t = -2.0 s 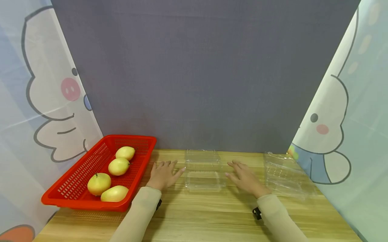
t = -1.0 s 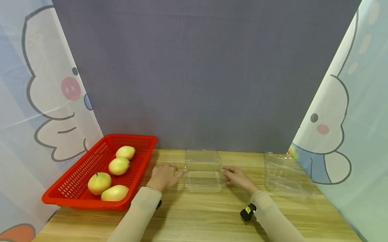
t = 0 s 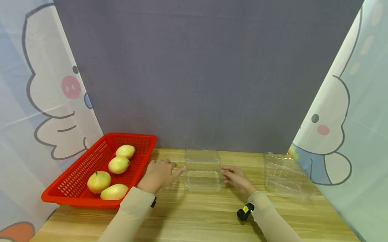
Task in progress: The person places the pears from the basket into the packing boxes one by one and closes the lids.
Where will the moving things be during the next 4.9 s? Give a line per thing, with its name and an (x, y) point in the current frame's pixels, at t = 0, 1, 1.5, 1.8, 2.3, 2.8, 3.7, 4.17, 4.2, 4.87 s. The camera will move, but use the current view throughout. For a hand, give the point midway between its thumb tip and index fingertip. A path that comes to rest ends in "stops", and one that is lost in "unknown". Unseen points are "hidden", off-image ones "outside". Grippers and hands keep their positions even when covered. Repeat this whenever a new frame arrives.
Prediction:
left hand: (179, 172) (160, 166) (149, 166) (140, 167) (125, 167) (119, 166) (117, 165) (118, 165) (118, 165) (116, 168)

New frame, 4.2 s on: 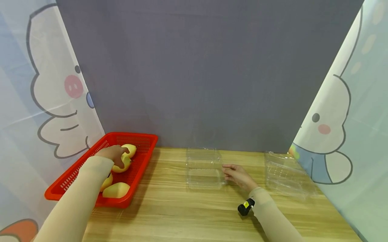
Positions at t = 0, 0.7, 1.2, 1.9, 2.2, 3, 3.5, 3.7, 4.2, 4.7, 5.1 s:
yellow pear: (121, 163) (121, 164) (123, 165) (126, 168) (127, 168) (126, 164) (128, 159) (129, 157) (134, 155) (141, 151) (147, 152)
left hand: (120, 164) (118, 166) (120, 168) (123, 168) (126, 170) (125, 164) (127, 161) (129, 159) (133, 154) (140, 151) (146, 150)

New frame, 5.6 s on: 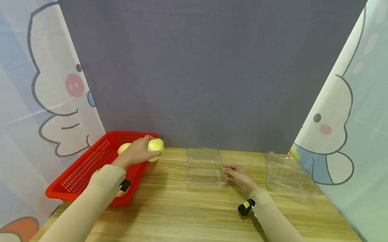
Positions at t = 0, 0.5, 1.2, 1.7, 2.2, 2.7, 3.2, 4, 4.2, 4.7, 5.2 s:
yellow pear: (155, 149) (164, 150) (179, 157) (190, 162) (197, 165) (206, 166) (211, 167) (214, 170) stops
left hand: (154, 148) (164, 150) (180, 158) (193, 161) (200, 164) (209, 164) (214, 165) (216, 170) stops

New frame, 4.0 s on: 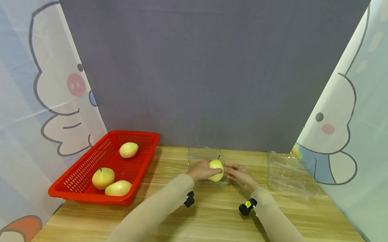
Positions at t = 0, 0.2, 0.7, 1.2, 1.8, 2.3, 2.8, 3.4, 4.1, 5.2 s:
left hand: (218, 169) (218, 170) (218, 172) (218, 171) (218, 171) (217, 171) (217, 172) (216, 169) (214, 164) (204, 156)

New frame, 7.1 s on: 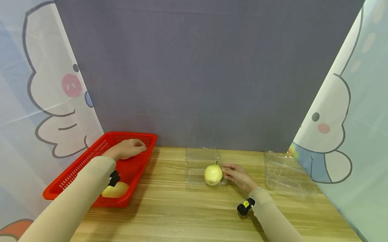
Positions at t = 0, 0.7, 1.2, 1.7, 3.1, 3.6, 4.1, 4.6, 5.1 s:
yellow pear: (115, 190) (115, 190) (115, 190) (113, 191) (124, 180) stops
left hand: (142, 149) (127, 169) (120, 185) (117, 190) (124, 183) (129, 181) (127, 171) (124, 172) (125, 179)

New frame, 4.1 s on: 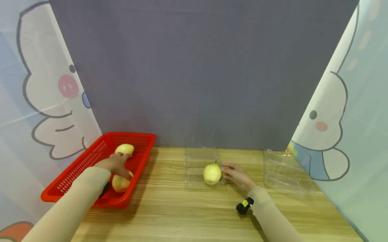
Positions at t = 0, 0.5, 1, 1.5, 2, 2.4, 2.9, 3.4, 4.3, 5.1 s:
yellow pear: (122, 182) (123, 181) (123, 179) (124, 179) (124, 178) (124, 174) (125, 168) (127, 165) (130, 162) (137, 161)
left hand: (127, 172) (123, 173) (124, 180) (126, 180) (125, 180) (125, 174) (127, 168) (130, 164) (132, 161) (139, 160)

